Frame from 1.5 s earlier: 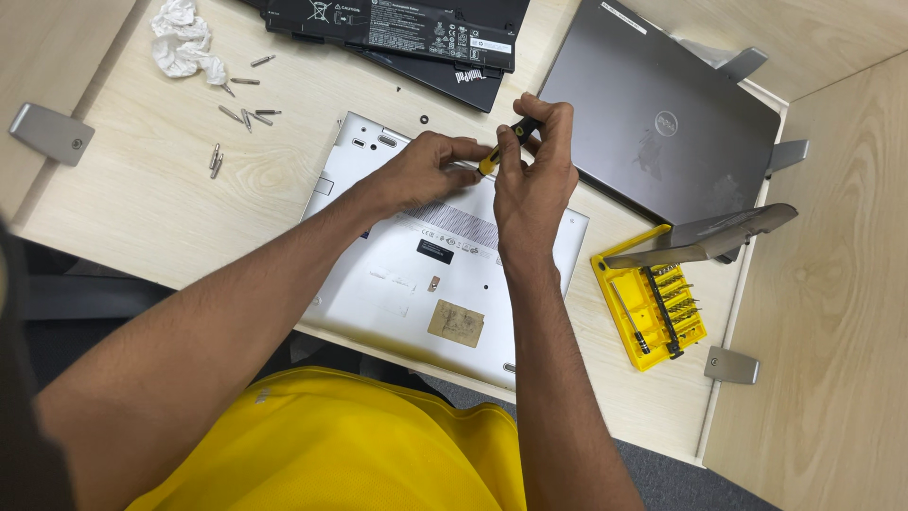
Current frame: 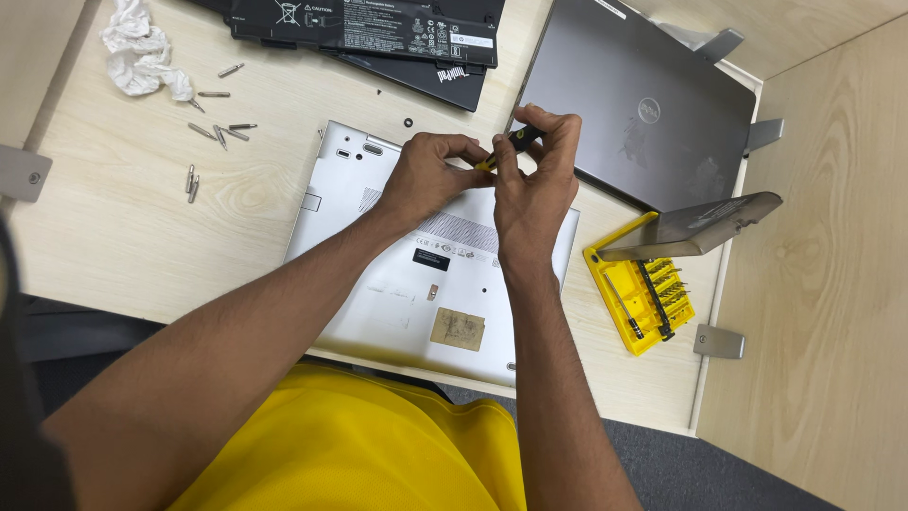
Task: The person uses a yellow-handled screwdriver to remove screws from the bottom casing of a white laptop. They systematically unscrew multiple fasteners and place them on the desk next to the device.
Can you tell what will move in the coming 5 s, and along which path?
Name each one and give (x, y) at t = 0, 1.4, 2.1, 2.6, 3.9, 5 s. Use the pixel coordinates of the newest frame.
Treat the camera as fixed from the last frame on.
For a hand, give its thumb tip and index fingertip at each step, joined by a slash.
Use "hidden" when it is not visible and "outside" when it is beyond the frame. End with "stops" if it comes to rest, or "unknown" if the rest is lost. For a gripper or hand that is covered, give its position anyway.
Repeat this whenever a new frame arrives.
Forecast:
yellow and black screwdriver: (508, 149) (483, 152) (493, 153) (495, 152) (486, 147) (507, 153)
left hand: (491, 181)/(488, 169) (478, 174)/(458, 173) (482, 185)/(486, 157) (490, 181)/(471, 166) (474, 179)/(458, 177) (486, 189)/(486, 169)
right hand: (496, 137)/(524, 122) (473, 130)/(484, 119) (489, 142)/(503, 116) (499, 130)/(517, 141) (475, 151)/(500, 133) (502, 157)/(522, 124)

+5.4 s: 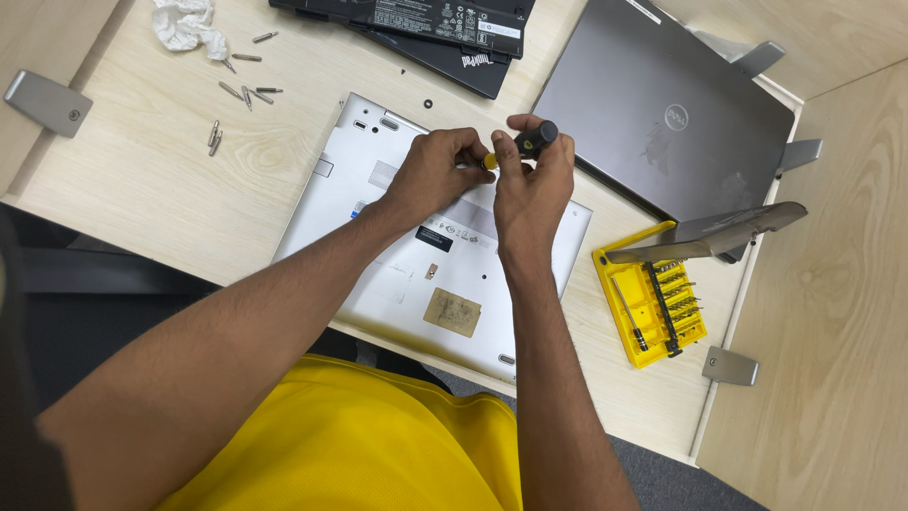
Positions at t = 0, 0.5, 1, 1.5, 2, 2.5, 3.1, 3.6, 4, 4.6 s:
yellow and black screwdriver: (516, 148) (516, 147) (509, 148) (508, 139) (515, 134) (513, 127) (557, 115) (532, 184) (533, 197) (523, 202)
left hand: (487, 175)/(482, 167) (483, 173)/(483, 165) (486, 176)/(475, 170) (481, 175)/(478, 169) (480, 177)/(483, 161) (478, 170)/(482, 155) (484, 168)/(494, 156) (475, 105)/(469, 124) (337, 66)/(338, 55) (323, 110)/(320, 83)
right hand: (498, 143)/(511, 128) (497, 134)/(511, 124) (490, 144)/(502, 127) (494, 137)/(504, 125) (512, 140)/(525, 105) (506, 137)/(513, 111) (548, 117)/(566, 95) (525, 174)/(533, 169) (524, 181)/(535, 173) (513, 189)/(518, 181)

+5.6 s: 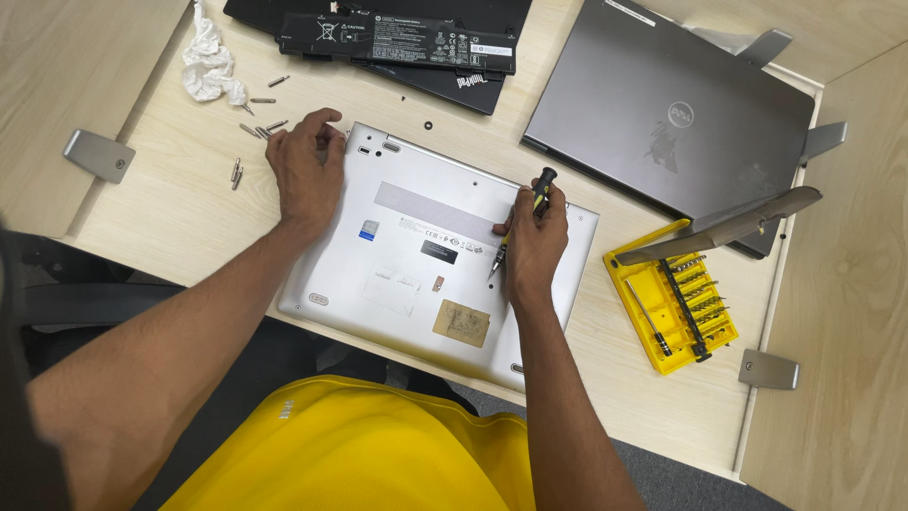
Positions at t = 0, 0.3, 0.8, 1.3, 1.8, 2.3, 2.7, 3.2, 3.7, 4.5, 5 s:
yellow and black screwdriver: (528, 216) (562, 220) (635, 195) (638, 197) (629, 193) (620, 190) (608, 188) (601, 188) (601, 187) (609, 195) (598, 188)
left hand: (337, 138)/(338, 122) (380, 140)/(382, 117) (553, 206)/(564, 179) (551, 234)/(536, 186) (534, 226)/(525, 183) (531, 229)/(529, 198) (536, 206)/(546, 184) (562, 217)/(579, 198) (569, 216)/(573, 206) (581, 222)/(581, 206) (578, 222)/(564, 213)
right hand: (526, 190)/(526, 186) (572, 194)/(569, 198) (636, 187)/(648, 177) (638, 190)/(651, 176) (634, 185)/(646, 173) (623, 181)/(635, 171) (604, 183)/(621, 170) (603, 194)/(601, 174) (600, 171)/(616, 170) (613, 189)/(618, 182) (592, 184)/(605, 170)

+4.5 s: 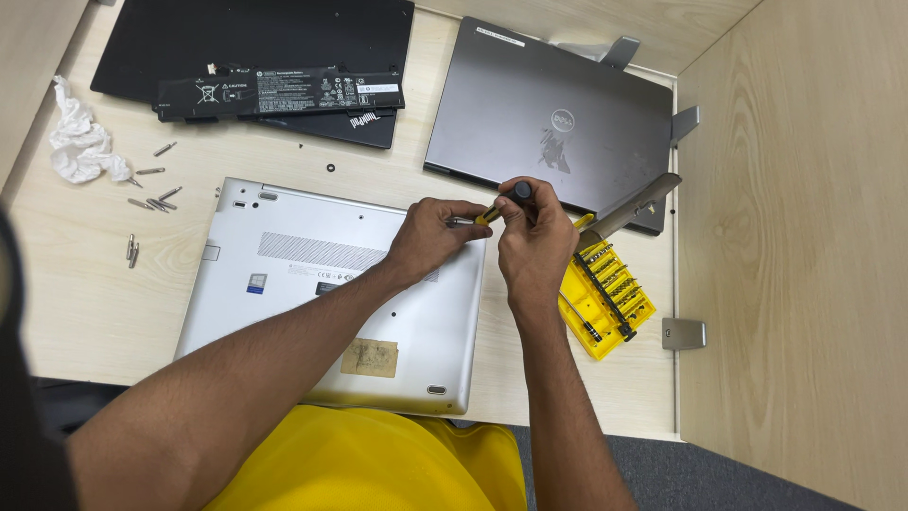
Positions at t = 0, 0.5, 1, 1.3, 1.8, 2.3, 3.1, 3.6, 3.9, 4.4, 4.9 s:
left hand: (486, 235)/(485, 219) (485, 234)/(471, 228) (488, 237)/(486, 227) (489, 242)/(486, 216) (480, 238)/(467, 233) (480, 238)/(479, 224) (471, 235)/(475, 224) (475, 236)/(477, 221) (467, 233)/(478, 219) (472, 238)/(474, 226) (473, 235)/(475, 226)
right hand: (502, 201)/(505, 194) (482, 200)/(490, 185) (490, 198)/(499, 190) (506, 206)/(513, 183) (488, 205)/(494, 195) (493, 200)/(501, 193) (487, 191)/(502, 180) (498, 206)/(503, 180) (510, 201)/(528, 163) (489, 196)/(503, 191) (489, 204)/(497, 182)

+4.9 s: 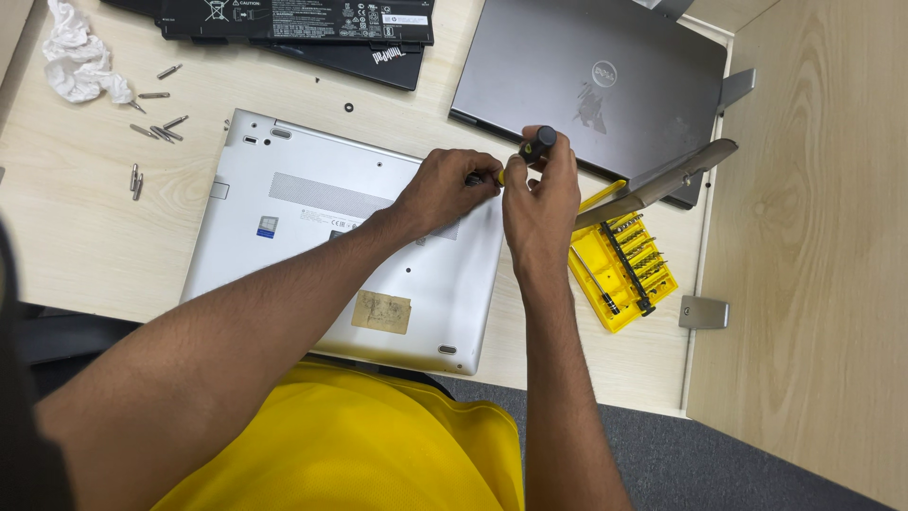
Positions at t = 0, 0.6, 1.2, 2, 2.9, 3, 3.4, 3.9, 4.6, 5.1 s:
left hand: (493, 191)/(495, 181) (493, 191)/(493, 184) (494, 190)/(493, 184) (493, 189)/(496, 180) (494, 191)/(497, 179) (495, 190)/(496, 182) (495, 188)/(491, 183) (495, 190)/(495, 183) (501, 192)/(491, 178) (468, 173)/(492, 162)
right hand: (518, 157)/(529, 133) (530, 160)/(550, 119) (520, 146)/(544, 122) (543, 157)/(555, 107) (547, 155)/(553, 104) (545, 158)/(545, 109) (540, 154)/(562, 100) (538, 155)/(548, 113) (543, 154)/(557, 112) (550, 150)/(562, 107)

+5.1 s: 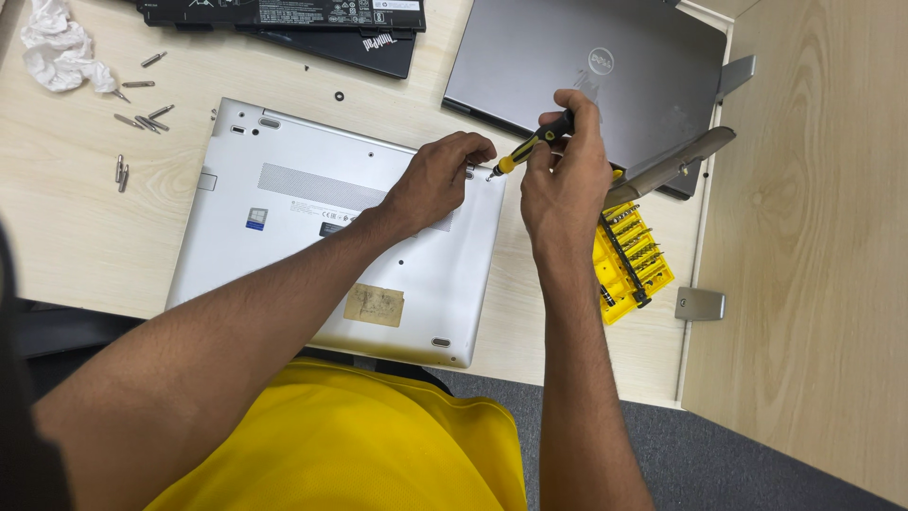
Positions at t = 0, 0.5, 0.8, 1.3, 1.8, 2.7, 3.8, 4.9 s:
yellow and black screwdriver: (532, 145) (531, 146) (532, 145) (548, 133) stops
left hand: (463, 165)/(487, 154) (463, 165)/(486, 157) (464, 167)/(487, 159) (491, 189)/(490, 181) (493, 173)/(485, 174) (501, 183)/(488, 168) (498, 173)/(485, 163) (500, 183)/(485, 161)
right hand: (547, 143)/(559, 99) (544, 150)/(554, 107) (545, 147)/(556, 104) (560, 134)/(577, 85) (562, 131)/(584, 81) stops

